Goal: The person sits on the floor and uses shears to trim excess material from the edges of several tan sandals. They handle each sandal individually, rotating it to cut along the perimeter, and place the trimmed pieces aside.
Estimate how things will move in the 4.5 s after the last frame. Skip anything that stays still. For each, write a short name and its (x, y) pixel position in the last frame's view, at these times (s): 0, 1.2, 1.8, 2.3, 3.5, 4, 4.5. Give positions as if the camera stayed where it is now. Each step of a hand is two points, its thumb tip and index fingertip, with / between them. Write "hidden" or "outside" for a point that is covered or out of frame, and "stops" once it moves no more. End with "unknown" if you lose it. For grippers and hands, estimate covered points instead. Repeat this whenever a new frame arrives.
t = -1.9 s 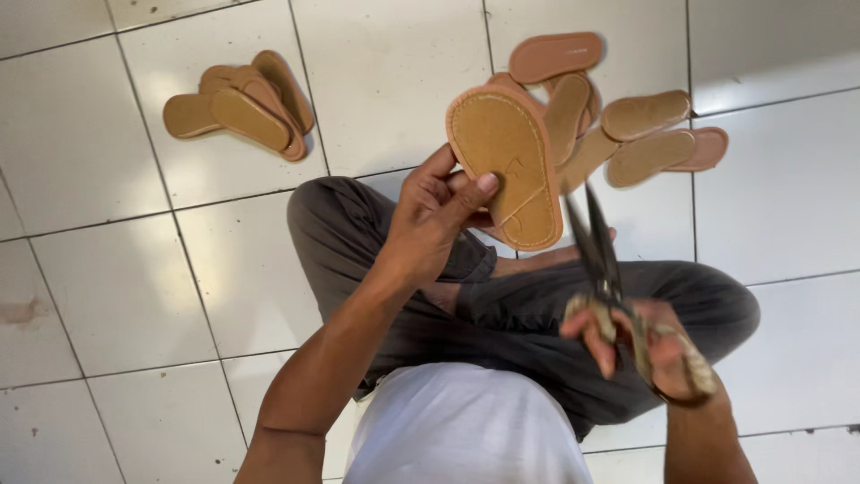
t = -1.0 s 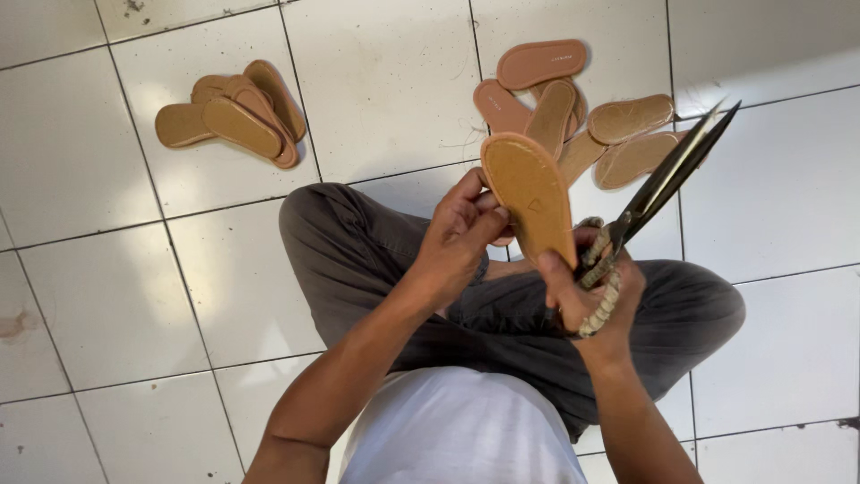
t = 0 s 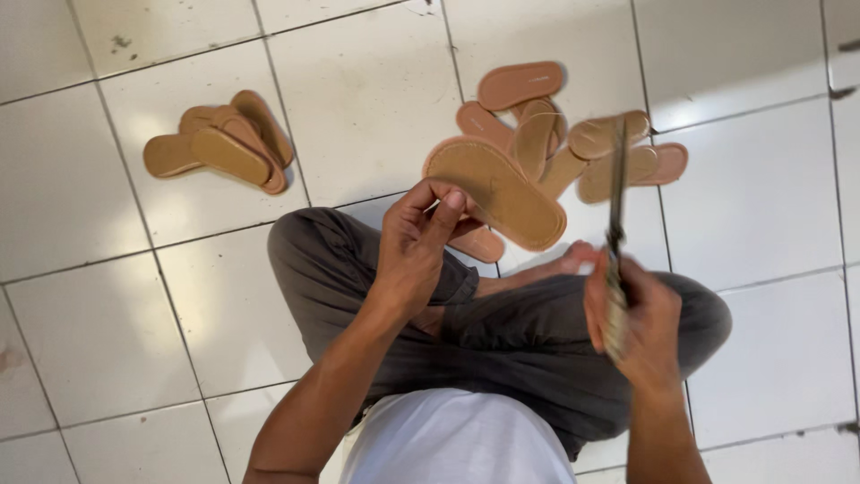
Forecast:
large shears with wrapped handles: (615, 242) (644, 245) (665, 258) (579, 297) (587, 203) (615, 206) (594, 217)
tan and pink stitched sandal sole: (494, 191) (552, 266) (567, 208) (574, 189) (562, 220) (500, 182) (467, 209)
left hand: (459, 195)/(473, 208) (539, 295)/(545, 236) (514, 219)/(510, 183) (495, 218)/(496, 183) (527, 229)/(532, 180) (404, 167)/(423, 143) (444, 198)/(463, 177)
right hand: (589, 291)/(575, 264) (592, 272)/(589, 257) (598, 257)/(592, 259) (659, 332)/(544, 352) (591, 232)/(563, 259) (547, 246)/(542, 243) (532, 259)/(532, 256)

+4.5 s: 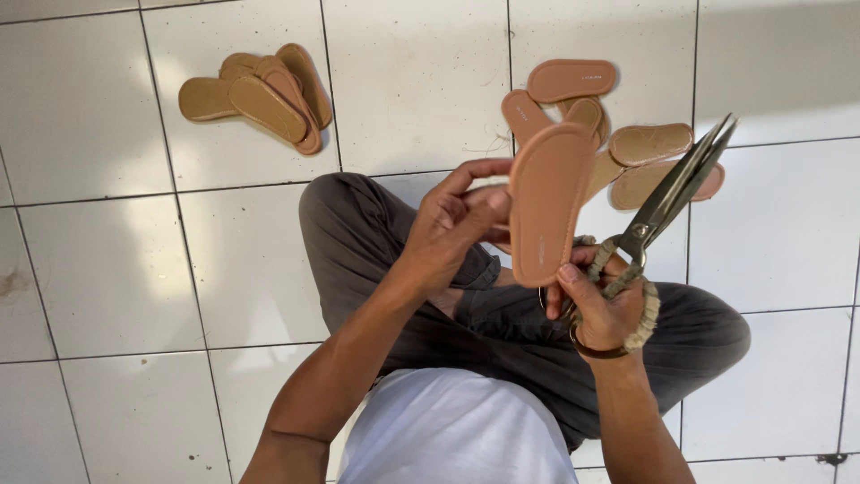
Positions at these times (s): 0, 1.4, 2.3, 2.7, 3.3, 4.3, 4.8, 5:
large shears with wrapped handles: (641, 231) (560, 257) (672, 180) (769, 229) (555, 327) (568, 333) (562, 340) (562, 338)
tan and pink stitched sandal sole: (550, 202) (363, 121) (191, 118) stops
tan and pink stitched sandal sole: (492, 229) (492, 229) (521, 203) (544, 184) (473, 215) (491, 239) stops
left hand: (493, 191)/(514, 173) (358, 133)/(381, 111) (476, 209)/(486, 198) (464, 173)/(494, 150) (434, 171)/(453, 153) (476, 257)/(481, 196) (467, 257)/(480, 196) (470, 261)/(483, 200)
right hand: (569, 265)/(568, 262) (546, 274)/(565, 269) (601, 214)/(616, 206) (619, 218)/(666, 225) (647, 380)/(535, 381) (666, 373)/(553, 382) (655, 374)/(549, 384) (659, 374)/(549, 385)

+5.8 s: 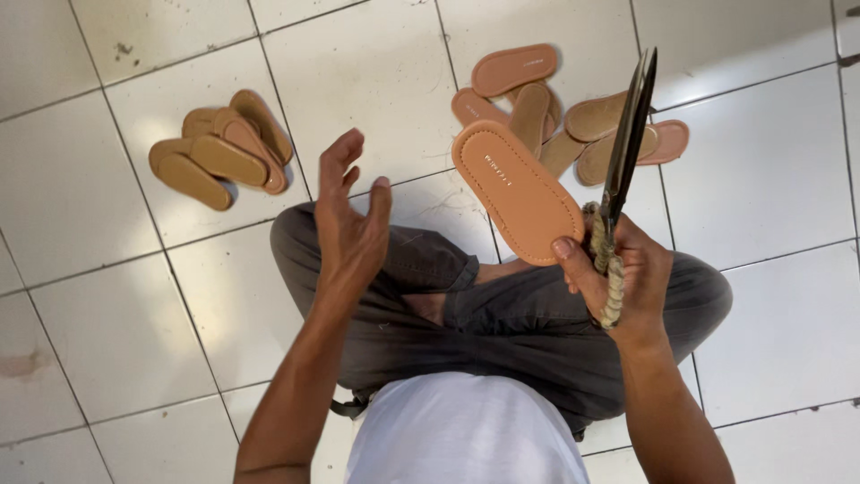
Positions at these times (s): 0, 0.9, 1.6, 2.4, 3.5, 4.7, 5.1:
large shears with wrapped handles: (611, 208) (627, 191) (538, 302) (539, 297) (628, 244) (668, 192) (550, 194)
tan and pink stitched sandal sole: (517, 192) (522, 243) (501, 190) (515, 205) (519, 172) (538, 185) (524, 269)
left hand: (386, 175)/(358, 124) (520, 251)/(512, 240) (433, 173)/(460, 186) (446, 186)/(479, 184) (431, 163)/(467, 169) (449, 197)/(478, 200) (527, 233)/(527, 217)
right hand: (557, 239)/(569, 234) (566, 231)/(574, 222) (614, 327)/(526, 355) (619, 323)/(532, 353) (638, 294)/(609, 282) (594, 242)/(600, 215) (549, 249)/(555, 225)

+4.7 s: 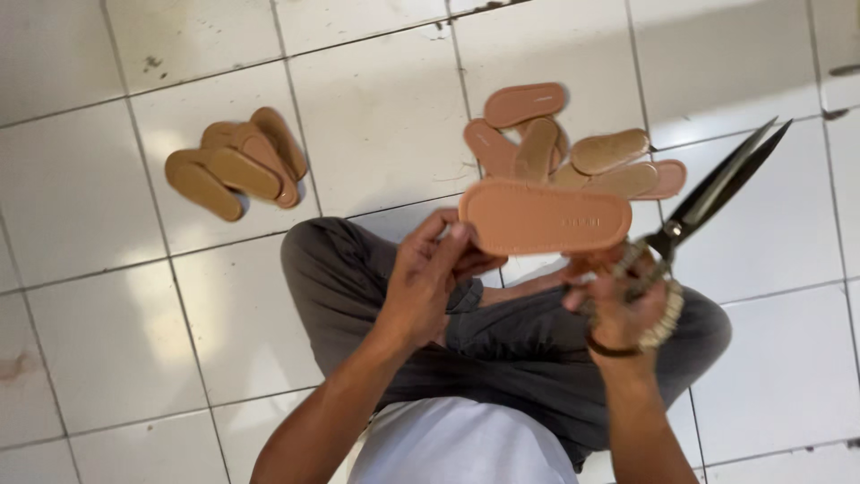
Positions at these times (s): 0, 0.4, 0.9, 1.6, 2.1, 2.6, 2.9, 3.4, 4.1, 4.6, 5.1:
large shears with wrapped handles: (669, 231) (554, 227) (545, 321) (544, 318) (545, 313) (545, 309) (545, 297) (553, 303) (567, 308) (572, 301) (572, 290)
tan and pink stitched sandal sole: (544, 218) (527, 298) (503, 200) (509, 205) (519, 207) (521, 201) (528, 202) (527, 206) (533, 212) (544, 204) (548, 200)
left hand: (458, 224)/(485, 229) (532, 263)/(532, 248) (453, 171)/(470, 178) (455, 176)/(471, 183) (461, 183)/(475, 188) (464, 180)/(477, 179) (468, 178)/(484, 179) (466, 184)/(480, 185) (483, 182)/(498, 184) (502, 171)/(517, 177) (507, 163)/(525, 174)
right hand: (597, 276)/(602, 249) (553, 281)/(559, 257) (621, 352)/(533, 374) (608, 345)/(539, 375) (621, 340)/(535, 369) (600, 356)/(546, 356) (613, 335)/(538, 350) (631, 327)/(542, 359) (649, 331)/(561, 365) (650, 322)/(567, 359) (651, 313)/(567, 344)

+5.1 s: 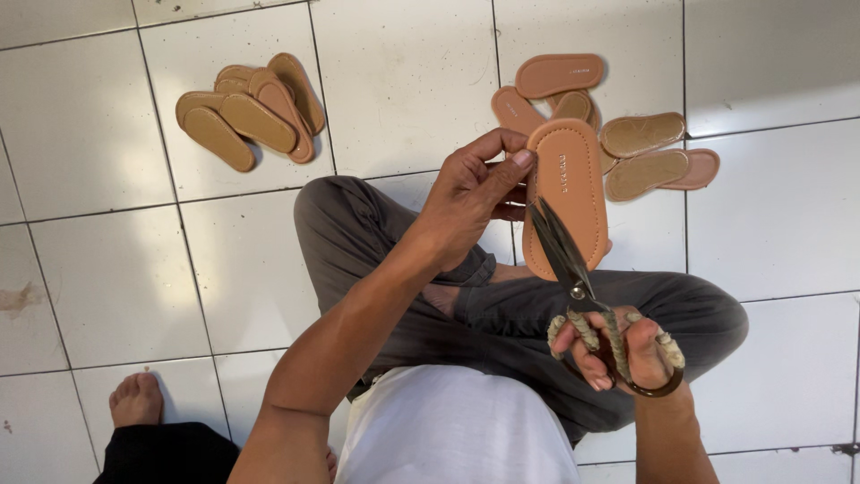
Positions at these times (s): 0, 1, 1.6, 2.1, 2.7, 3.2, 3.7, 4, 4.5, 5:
large shears with wrapped handles: (579, 292) (638, 201) (604, 254) (594, 242) (663, 217) (666, 177) (623, 232) (622, 206) (609, 198) (607, 214)
tan and pink stitched sandal sole: (566, 198) (546, 226) (617, 80) (617, 85) (598, 109) (576, 150) (554, 129) (555, 158) (550, 191) (574, 206)
left hand: (527, 152)/(544, 166) (513, 178)/(526, 180) (538, 110)/(564, 96) (535, 125)/(558, 106) (535, 156)/(547, 136) (555, 187)/(563, 188) (548, 170)/(552, 170) (542, 192)/(554, 183) (520, 173)/(520, 193) (542, 180)/(550, 187)
right hand: (659, 327)/(566, 346) (603, 232)/(600, 234) (674, 308)/(563, 298) (669, 288)/(559, 298) (632, 240)/(608, 234) (626, 202)/(625, 189) (600, 271)/(662, 239) (595, 238)/(600, 227) (584, 232)/(579, 221) (602, 239)/(566, 235)

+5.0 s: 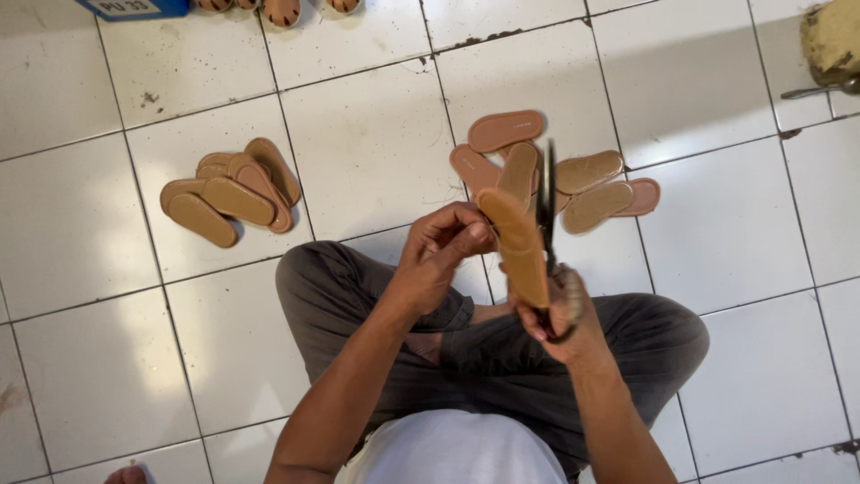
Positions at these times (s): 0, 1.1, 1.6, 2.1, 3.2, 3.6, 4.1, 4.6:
large shears with wrapped handles: (548, 249) (589, 270) (564, 236) (534, 230) (564, 258) (585, 255) (612, 244) (510, 297)
tan and pink stitched sandal sole: (516, 246) (480, 244) (490, 222) (494, 242) (488, 234) (503, 227) (431, 215) (393, 210)
left hand: (480, 229)/(489, 234) (448, 235)/(457, 240) (364, 209)/(365, 187) (473, 257)/(475, 233) (428, 225)/(449, 236) (361, 211)/(344, 185) (414, 222)/(423, 212) (334, 178)/(412, 151)
right hand: (547, 271)/(519, 271) (592, 274)/(552, 296) (520, 272)/(521, 273) (511, 244)/(526, 251) (529, 274)/(530, 269) (547, 269)/(547, 264) (588, 245)/(595, 235) (556, 333)/(504, 333)

